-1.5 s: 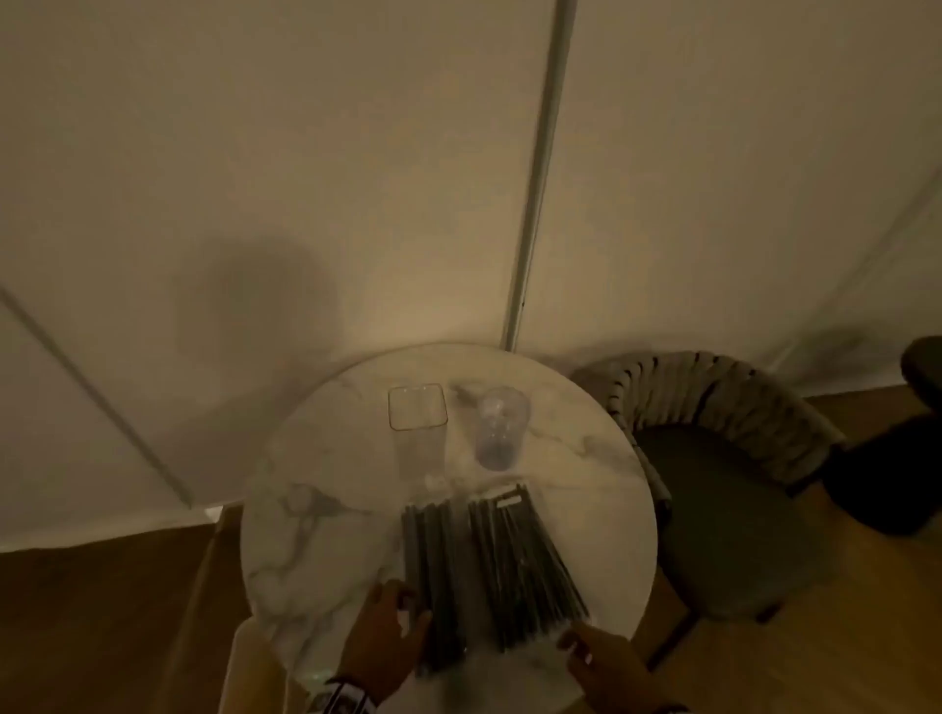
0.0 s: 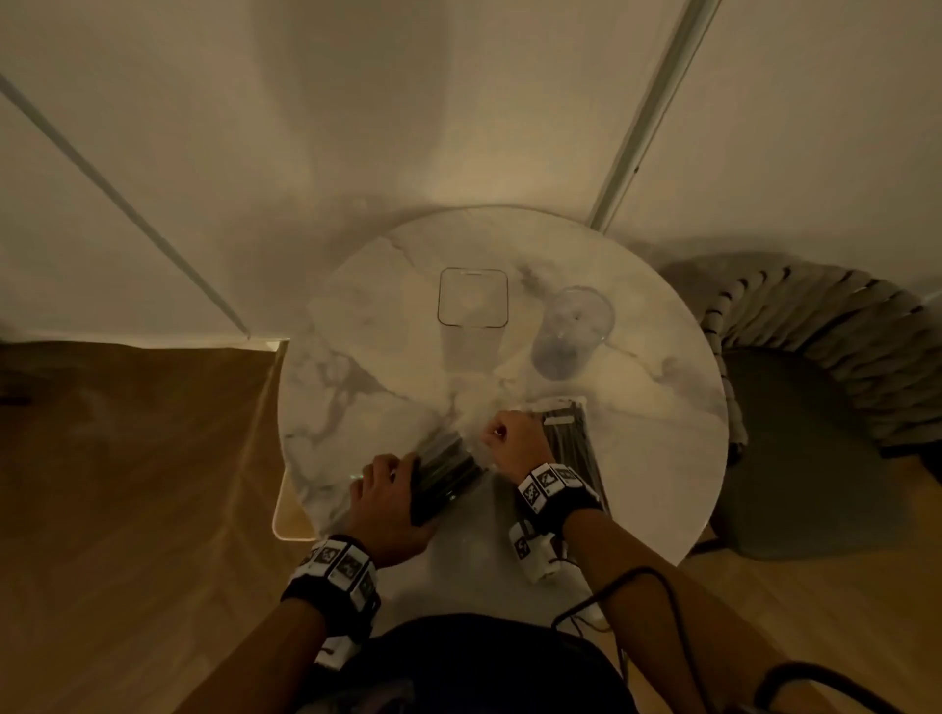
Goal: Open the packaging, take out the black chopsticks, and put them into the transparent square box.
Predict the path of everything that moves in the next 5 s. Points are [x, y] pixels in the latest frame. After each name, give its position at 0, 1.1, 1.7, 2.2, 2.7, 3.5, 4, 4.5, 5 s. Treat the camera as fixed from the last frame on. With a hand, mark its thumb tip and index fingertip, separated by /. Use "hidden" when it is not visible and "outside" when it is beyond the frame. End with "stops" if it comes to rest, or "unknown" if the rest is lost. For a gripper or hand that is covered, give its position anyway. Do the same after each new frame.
clear plastic pack of black chopsticks: [419, 486] [386, 494] [381, 475] [382, 476] [381, 475] [382, 484] [386, 488] [396, 490] [403, 486]
left hand: [441, 514]/[418, 453] [486, 474]/[471, 428] [467, 468]/[460, 422] [469, 487]/[454, 428] [458, 498]/[439, 431] [428, 520]/[425, 453] [449, 517]/[438, 447] [347, 458]/[317, 449] [334, 451]/[331, 455]
right hand: [487, 437]/[490, 441] [495, 439]/[495, 427] [499, 432]/[502, 434] [500, 461]/[503, 460] [521, 473]/[503, 476] [484, 488]/[480, 484] [462, 470]/[468, 465] [475, 472]/[477, 462] [479, 471]/[478, 476]

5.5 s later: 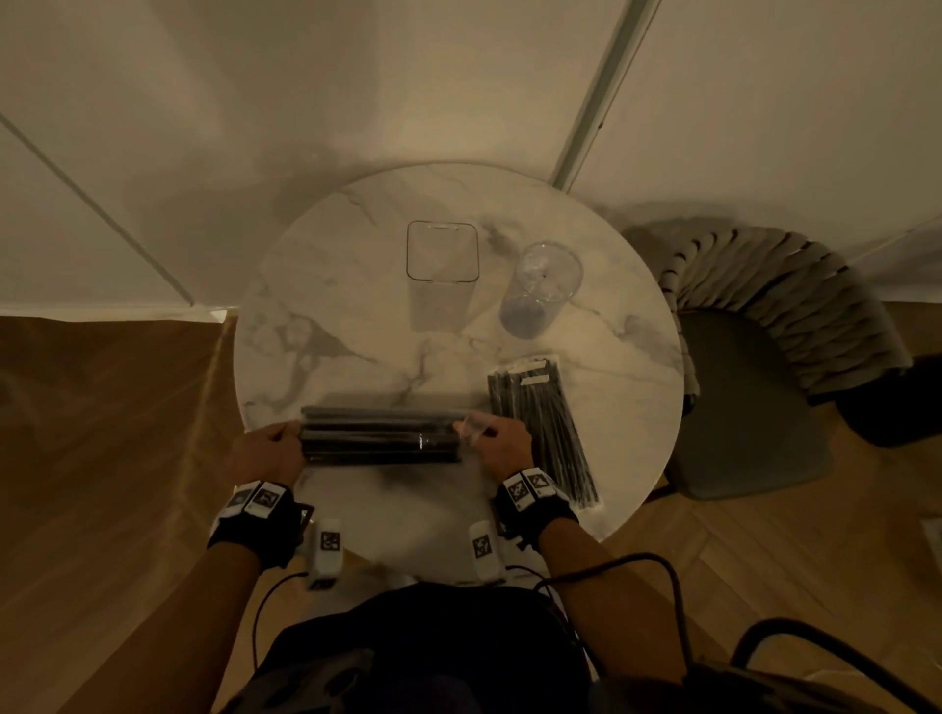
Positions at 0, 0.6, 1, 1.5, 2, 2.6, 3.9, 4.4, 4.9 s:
clear plastic pack of black chopsticks: [380, 437] [380, 441] [379, 443] [383, 435] [383, 436] [384, 434] [450, 416] [404, 445] [368, 427]
bunch of black chopsticks: hidden hidden hidden hidden hidden [443, 432] [575, 359] [600, 349] [547, 349]
left hand: [303, 414]/[301, 428] [300, 413]/[294, 411] [299, 414]/[290, 415] [309, 411]/[275, 394] [418, 460]/[410, 411] [418, 460]/[410, 412] [501, 420]/[470, 364] [468, 446]/[464, 401] [514, 419]/[475, 346]
right hand: [461, 426]/[461, 425] [462, 431]/[462, 420] [454, 440]/[456, 424] [462, 433]/[467, 420] [480, 433]/[480, 427] [480, 430]/[486, 421] [650, 328]/[644, 317] [655, 323]/[649, 311] [600, 318]/[592, 306]

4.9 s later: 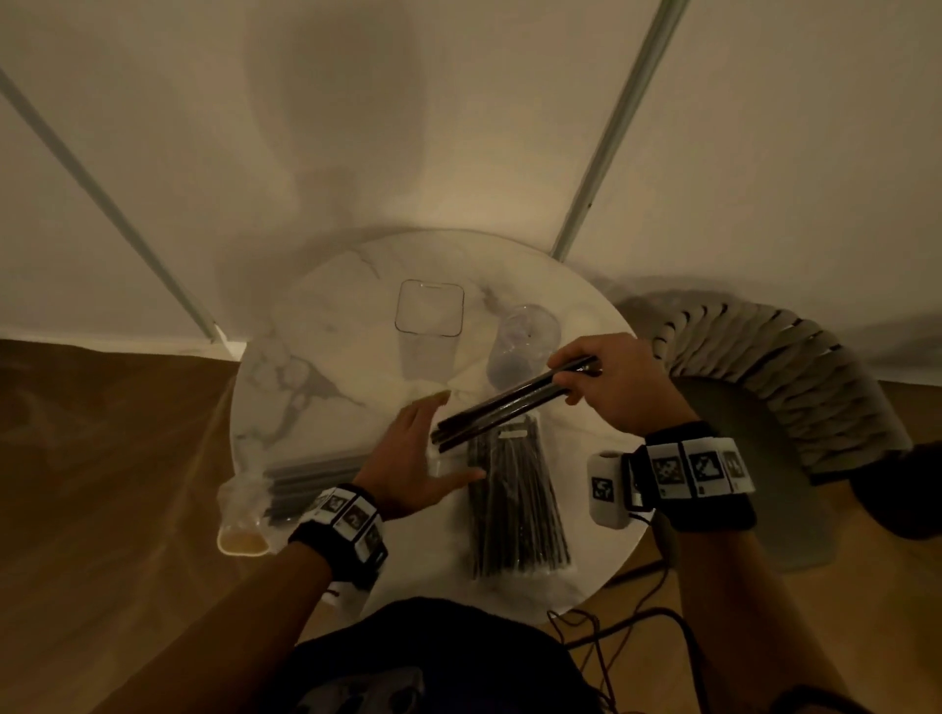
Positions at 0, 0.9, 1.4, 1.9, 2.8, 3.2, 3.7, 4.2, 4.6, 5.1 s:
clear plastic pack of black chopsticks: [312, 486] [312, 486] [312, 486] [312, 486] [336, 464] [336, 472] stops
bunch of black chopsticks: [514, 402] [456, 205] [440, 306] [436, 314] [440, 324] stops
left hand: [476, 467]/[447, 395] [441, 300]/[419, 253] [427, 332]/[398, 283] [428, 332]/[397, 284] [408, 470]/[394, 422] [398, 495]/[392, 442] [399, 504]/[407, 436] [412, 495]/[406, 437] [413, 495]/[411, 434] [413, 494]/[412, 443]
right hand: [558, 376]/[551, 364] [502, 155]/[508, 148] [461, 283]/[458, 275] [460, 280]/[458, 276] [465, 432]/[458, 432] [433, 464]/[439, 458] [430, 462]/[434, 471] [441, 456]/[454, 453] [450, 465]/[450, 455] [456, 451]/[462, 451]

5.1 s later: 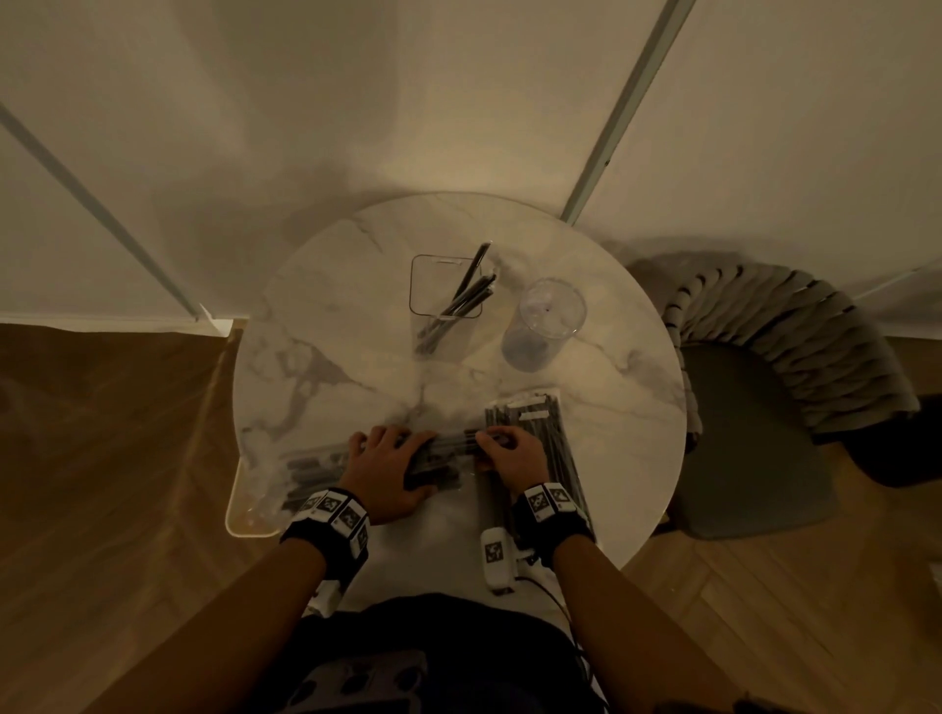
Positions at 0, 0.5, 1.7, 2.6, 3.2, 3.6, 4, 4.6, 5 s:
bunch of black chopsticks: [449, 443] [453, 443] [493, 436] [532, 359] [483, 378] [482, 336] [519, 218] [455, 290] [452, 290]
left hand: [438, 486]/[432, 431] [437, 489]/[443, 434] [432, 486]/[438, 432] [421, 367]/[459, 380] [415, 400]/[435, 401] [399, 359]/[423, 359] [402, 270]/[411, 267] [416, 297]/[408, 266] [416, 296]/[410, 267]
right hand: [477, 437]/[482, 435] [479, 437]/[485, 432] [545, 427]/[551, 418] [597, 340]/[610, 322] [547, 329]/[537, 323] [549, 297]/[534, 296] [599, 166]/[581, 161] [486, 266]/[472, 251] [481, 267]/[474, 248]

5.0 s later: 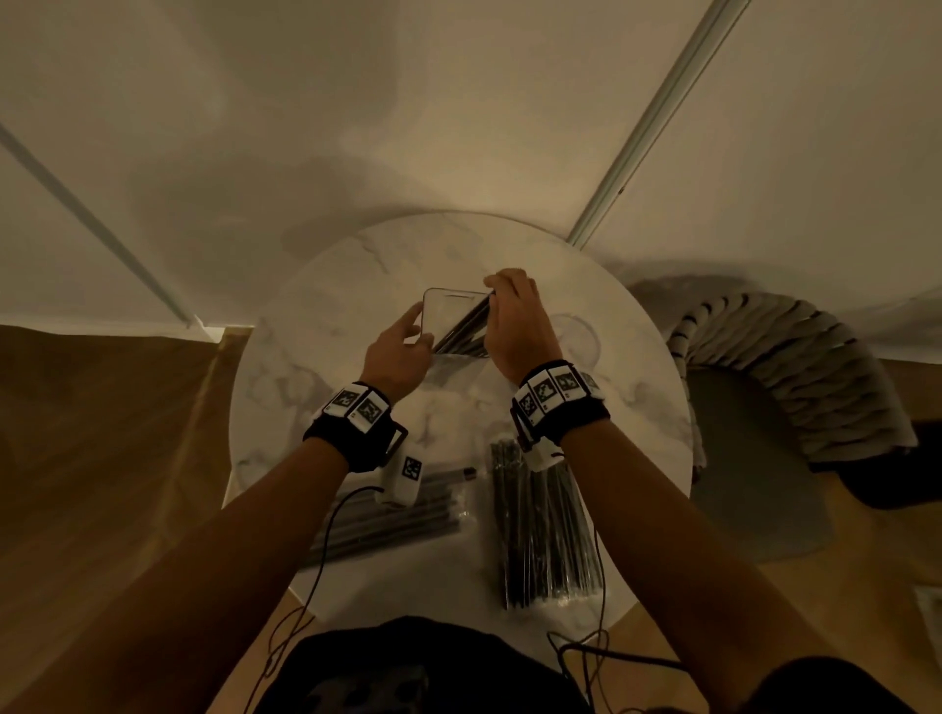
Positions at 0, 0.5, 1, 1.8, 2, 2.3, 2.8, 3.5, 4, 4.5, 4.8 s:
left hand: [427, 332]/[421, 300] [429, 335]/[423, 312] [428, 337]/[421, 315] [431, 338]/[423, 320] [430, 339]/[420, 322] [428, 331]/[419, 331] [409, 428]/[409, 425] [423, 484]/[420, 466] [430, 487]/[432, 467] stops
right hand: [497, 307]/[489, 285] [484, 337]/[485, 306] [469, 339]/[484, 300] [471, 279]/[475, 272] [493, 300]/[493, 302] [480, 315]/[487, 315] [517, 390]/[513, 388] [464, 485]/[463, 477] [466, 482]/[465, 478] [468, 479]/[467, 469] [486, 473]/[485, 462]

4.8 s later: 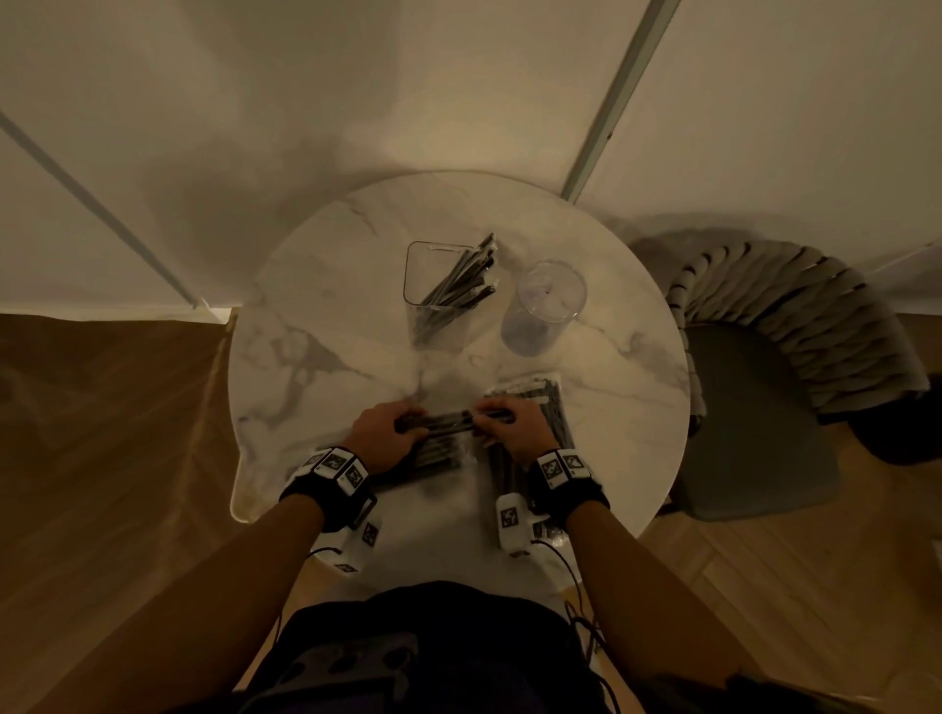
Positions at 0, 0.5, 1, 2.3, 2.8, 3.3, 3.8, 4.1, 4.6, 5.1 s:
bunch of black chopsticks: [442, 423] [452, 421] [483, 413] [467, 367] [471, 336] [497, 235] [445, 283] [441, 285] [441, 285] [445, 277]
left hand: [424, 430]/[427, 415] [418, 433]/[431, 417] [414, 432]/[416, 416] [408, 384]/[421, 376] [405, 345]/[421, 338] [405, 272]/[398, 262] [414, 287]/[405, 260] [412, 286]/[402, 261] [413, 288]/[404, 262] [412, 287]/[408, 267]
right hand: [478, 420]/[477, 410] [484, 421]/[483, 400] [534, 407]/[531, 395] [507, 350]/[506, 330] [521, 314]/[513, 300] [551, 202]/[540, 188] [468, 272]/[466, 255] [461, 259]/[460, 232] [457, 253]/[458, 244] [464, 218]/[464, 222]

